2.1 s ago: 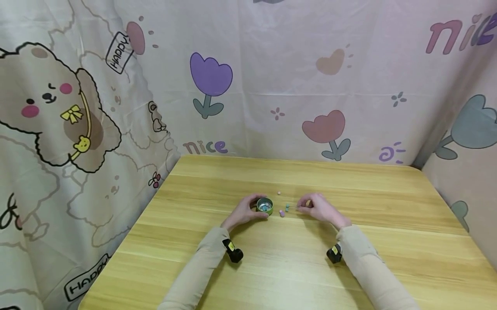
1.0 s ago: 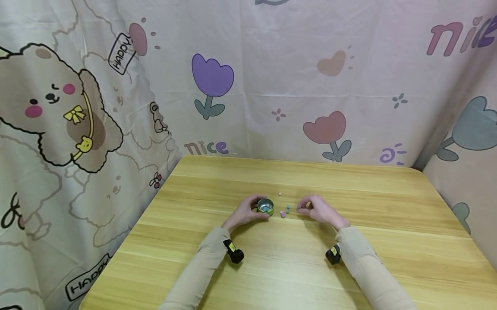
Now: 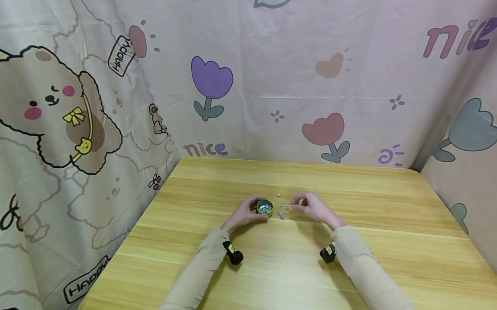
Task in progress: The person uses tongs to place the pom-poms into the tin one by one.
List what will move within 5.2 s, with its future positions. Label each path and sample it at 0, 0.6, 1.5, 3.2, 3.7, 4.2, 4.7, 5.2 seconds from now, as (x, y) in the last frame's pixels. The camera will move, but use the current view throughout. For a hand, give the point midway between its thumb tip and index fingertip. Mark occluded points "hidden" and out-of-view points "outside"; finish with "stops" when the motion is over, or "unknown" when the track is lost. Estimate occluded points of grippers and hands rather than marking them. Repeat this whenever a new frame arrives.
yellow pom-pom: (280, 206) (273, 205) (270, 207) hidden hidden hidden hidden hidden
right hand: (288, 208) (280, 208) (278, 209) (295, 210) (294, 210) (294, 210) (293, 207) (288, 206)

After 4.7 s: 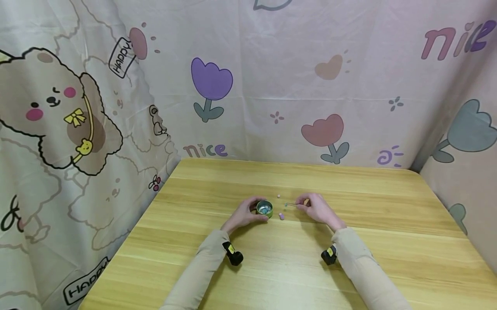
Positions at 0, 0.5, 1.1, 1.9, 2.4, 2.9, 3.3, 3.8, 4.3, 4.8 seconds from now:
small metal tongs: (297, 205) (292, 204) (285, 205) (282, 206) (286, 206) (293, 214) (293, 214) (293, 214) (294, 211) (293, 208)
green pom-pom: (286, 205) (281, 204) (274, 205) (270, 208) hidden hidden hidden hidden hidden hidden
right hand: (293, 207) (288, 207) (281, 208) (278, 209) (283, 210) (289, 217) (289, 219) (290, 218) (292, 215) (290, 212)

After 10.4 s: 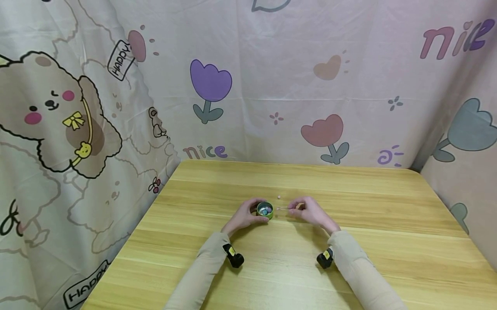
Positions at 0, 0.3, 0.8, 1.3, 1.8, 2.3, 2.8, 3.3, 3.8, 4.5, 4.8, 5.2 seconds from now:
small metal tongs: (289, 209) (287, 208) (284, 207) (280, 209) (280, 209) (280, 209) (290, 202) (288, 197) stops
right hand: (286, 214) (284, 212) (280, 212) (277, 213) (277, 213) (277, 213) (287, 206) (285, 200) stops

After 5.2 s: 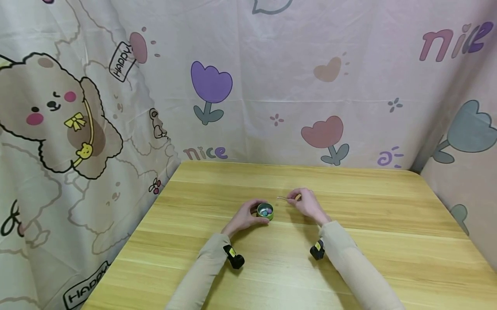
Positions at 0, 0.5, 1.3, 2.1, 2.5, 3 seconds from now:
small metal tongs: (287, 199) (284, 202) (280, 207) (293, 204) (313, 206) hidden
pale pink pom-pom: (278, 197) (274, 201) (270, 207) hidden hidden hidden
right hand: (284, 202) (280, 205) (275, 211) (290, 209) (310, 210) unknown

